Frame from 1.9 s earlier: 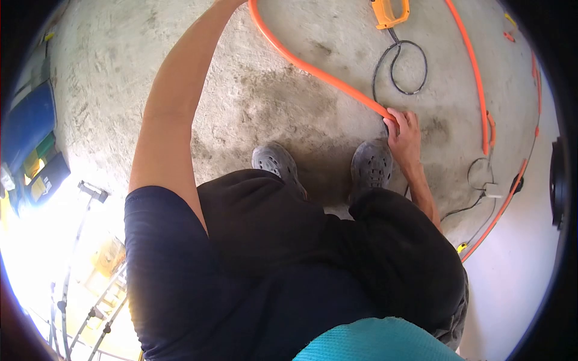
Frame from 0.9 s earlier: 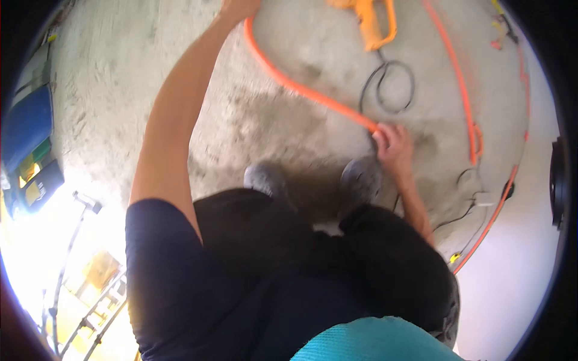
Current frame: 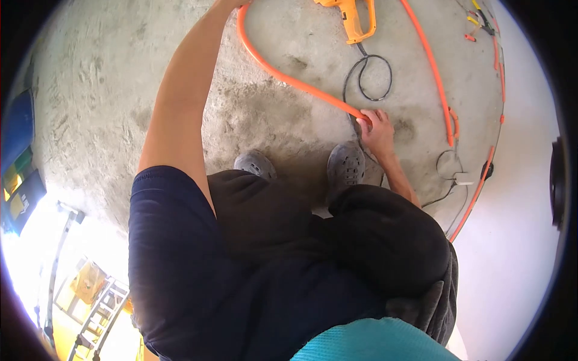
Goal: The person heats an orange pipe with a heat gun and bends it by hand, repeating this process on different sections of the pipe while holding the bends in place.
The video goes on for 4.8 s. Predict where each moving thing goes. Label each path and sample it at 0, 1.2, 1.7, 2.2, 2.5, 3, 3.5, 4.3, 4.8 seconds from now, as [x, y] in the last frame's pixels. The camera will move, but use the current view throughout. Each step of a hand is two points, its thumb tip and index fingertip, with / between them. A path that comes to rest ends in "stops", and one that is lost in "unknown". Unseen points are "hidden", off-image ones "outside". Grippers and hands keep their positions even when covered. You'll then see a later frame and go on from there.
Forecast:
bent orange pipe: [274, 72] hidden hidden hidden [253, 79] [235, 55] [235, 58] stops

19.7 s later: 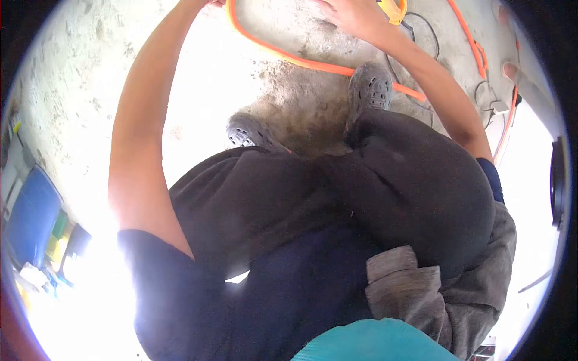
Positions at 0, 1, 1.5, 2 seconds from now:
bent orange pipe: [267, 47] [255, 43] [258, 43] [266, 46]
left hand: outside outside/[216, 1] outside outside
right hand: [323, 14]/[311, 2] [254, 14]/[266, 11] [221, 23]/[216, 5] [243, 18]/[255, 15]

